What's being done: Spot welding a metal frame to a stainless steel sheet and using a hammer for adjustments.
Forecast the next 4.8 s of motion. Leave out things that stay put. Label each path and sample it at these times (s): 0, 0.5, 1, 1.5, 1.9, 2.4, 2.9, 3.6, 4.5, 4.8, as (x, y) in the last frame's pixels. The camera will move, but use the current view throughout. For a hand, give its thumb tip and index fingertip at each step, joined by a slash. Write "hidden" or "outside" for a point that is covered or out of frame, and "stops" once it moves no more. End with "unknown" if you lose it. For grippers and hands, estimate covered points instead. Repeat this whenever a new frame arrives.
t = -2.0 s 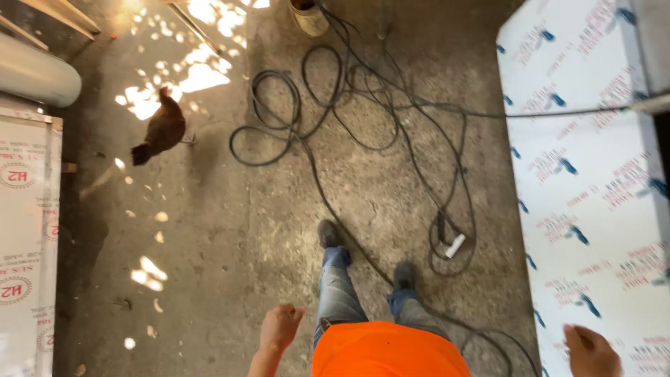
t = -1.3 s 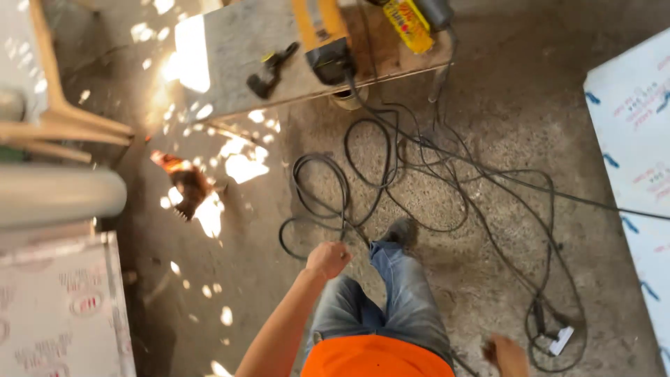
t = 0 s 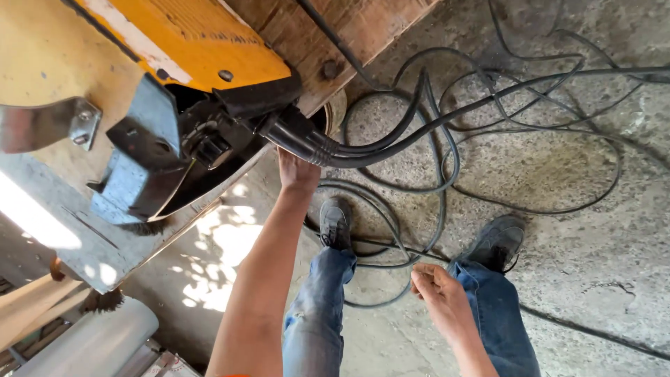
dark blue cloth: hidden hidden hidden hidden (290, 165) (280, 145) (259, 152) (285, 145) (434, 213) outside
left hand: (308, 151)/(309, 140) (300, 145)/(303, 142) (286, 142)/(288, 147) (308, 150)/(308, 149) (308, 150)/(308, 145) (274, 128)/(280, 117) (231, 136)/(247, 119) (270, 110)/(277, 115) (459, 191)/(436, 214) outside
right hand: (415, 276)/(413, 271) (411, 278)/(407, 273) (415, 282)/(412, 280) (413, 277)/(409, 274) (405, 266)/(402, 264) (405, 264)/(402, 260) (389, 265)/(387, 262) (392, 292)/(387, 286) (406, 364)/(394, 358) outside

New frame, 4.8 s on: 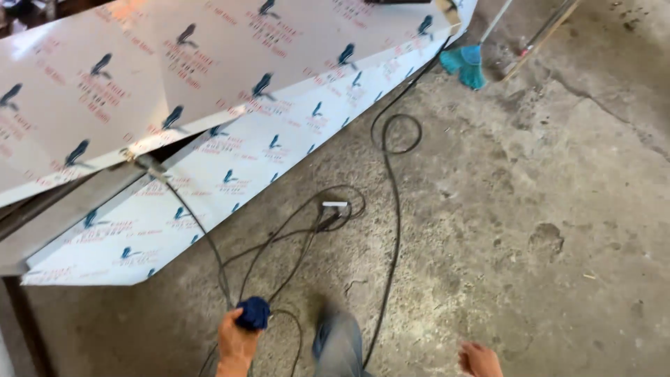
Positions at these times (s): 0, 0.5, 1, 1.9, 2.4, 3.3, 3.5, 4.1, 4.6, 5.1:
dark blue cloth: (252, 313) (328, 142) outside outside outside outside outside outside outside outside
left hand: (240, 311)/(249, 308) (324, 126)/(317, 116) outside outside outside outside outside outside outside outside
right hand: (461, 352)/(462, 347) (459, 273)/(454, 280) unknown

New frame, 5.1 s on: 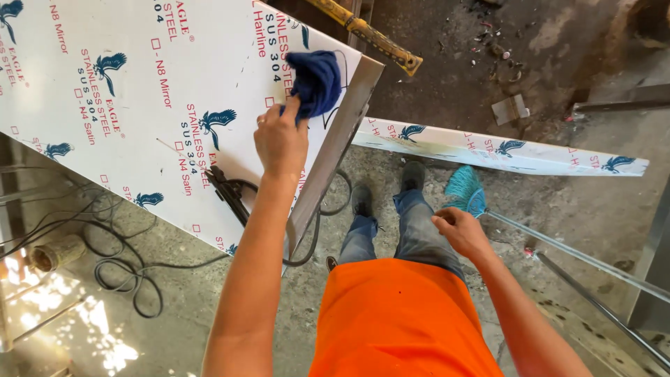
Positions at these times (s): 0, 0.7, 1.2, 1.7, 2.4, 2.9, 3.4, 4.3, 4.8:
welding electrode holder with rod: (228, 193) (228, 193) (228, 193) (228, 193) (237, 197) (287, 216) (392, 171) (378, 168) (366, 159)
left hand: (309, 124)/(299, 99) (288, 247)/(282, 243) (257, 292)/(254, 286) (316, 236)/(312, 230) (361, 261)/(358, 260) (332, 258)/(332, 248) (298, 199)/(291, 179) (239, 289)/(238, 248) (254, 301)/(241, 252)
right hand: (434, 219)/(436, 217) (382, 181)/(384, 179) (369, 136)/(349, 136) (367, 135)/(340, 131) (253, 218)/(274, 200) (335, 219)/(337, 207) (429, 178)/(432, 174) (408, 165)/(411, 163) (385, 158)/(388, 157)

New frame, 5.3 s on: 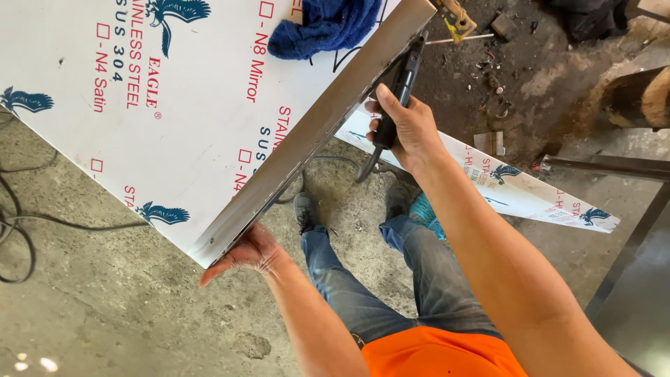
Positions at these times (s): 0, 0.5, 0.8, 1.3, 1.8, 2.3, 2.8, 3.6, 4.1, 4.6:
welding electrode holder with rod: (398, 92) (393, 91) (401, 85) (411, 84) (411, 79) (411, 86) (458, 143) (480, 158) (487, 121) (479, 110)
left hand: (204, 282)/(192, 214) (207, 280)/(196, 211) (214, 281)/(199, 210) (219, 278)/(202, 206) (219, 279)/(201, 210) (266, 247)/(271, 226) (369, 208)/(368, 204) (324, 219)/(340, 183) (327, 227)/(347, 189) (321, 226)/(346, 194)
right hand: (381, 90)/(381, 101) (374, 90)/(378, 91) (372, 92)/(382, 89) (381, 87)/(387, 88) (374, 87)/(384, 87) (370, 91)/(375, 92) (409, 148)/(410, 152) (424, 165)/(426, 170) (420, 131)/(425, 134) (415, 124)/(420, 124)

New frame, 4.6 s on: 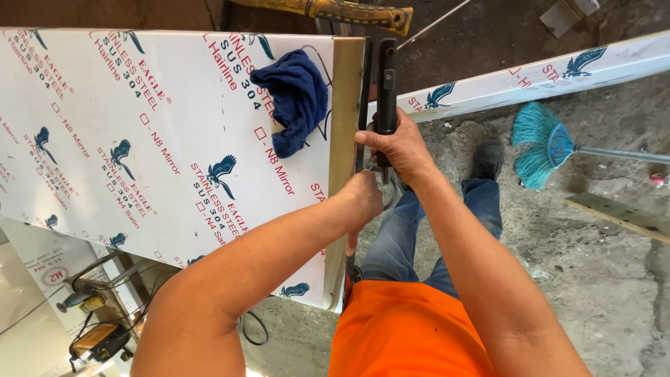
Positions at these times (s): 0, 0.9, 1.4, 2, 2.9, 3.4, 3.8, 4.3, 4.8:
welding electrode holder with rod: (386, 96) (425, 109) (425, 232) (416, 233) (414, 234) (414, 234) (417, 234) (418, 232) (439, 233)
left hand: (342, 256)/(362, 209) (341, 256)/(355, 210) (341, 255)/(356, 209) (342, 257)/(359, 211) (343, 260)/(356, 213) (343, 258)/(353, 215) (338, 255)/(356, 213) (341, 258)/(354, 212) (355, 231)/(361, 196)
right hand: (358, 135)/(374, 120) (396, 142)/(413, 140) (419, 254)/(427, 239) (417, 260)/(421, 263) (413, 261)/(416, 260) (415, 262)/(419, 261) (416, 261)/(419, 263) (417, 260)/(421, 263) (436, 257)/(437, 264)

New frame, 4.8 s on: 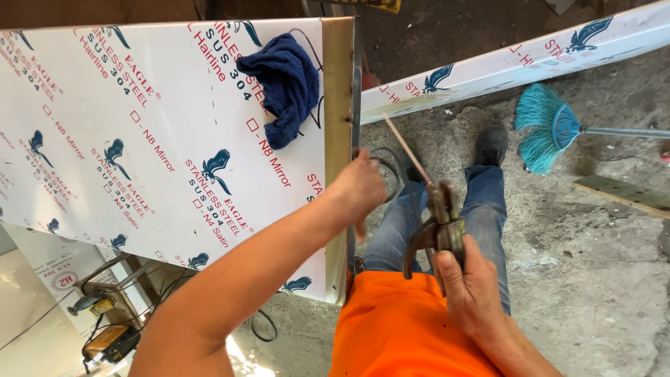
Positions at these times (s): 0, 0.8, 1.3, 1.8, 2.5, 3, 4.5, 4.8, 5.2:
dark blue cloth: (284, 84) (360, 103) (362, 95) (369, 67) (291, 85) stops
welding electrode holder with rod: (445, 226) (476, 212) (478, 212) (484, 213) (478, 213) (480, 214) (460, 213) (469, 211) (466, 208)
left hand: (359, 226)/(365, 190) (359, 121)/(362, 113) (358, 111)/(361, 104) (359, 84)/(360, 82) (368, 130)/(355, 109) (370, 135)/(350, 118) (374, 225)/(365, 196) (354, 247)/(347, 207) (356, 246)/(347, 207)
right hand: (442, 252)/(444, 258) (471, 240)/(458, 244) (471, 241)/(461, 245) (476, 240)/(463, 241) (474, 240)/(464, 245) (475, 239)/(466, 245) (457, 237)/(449, 243) (463, 234)/(453, 237) (438, 240)/(445, 234)

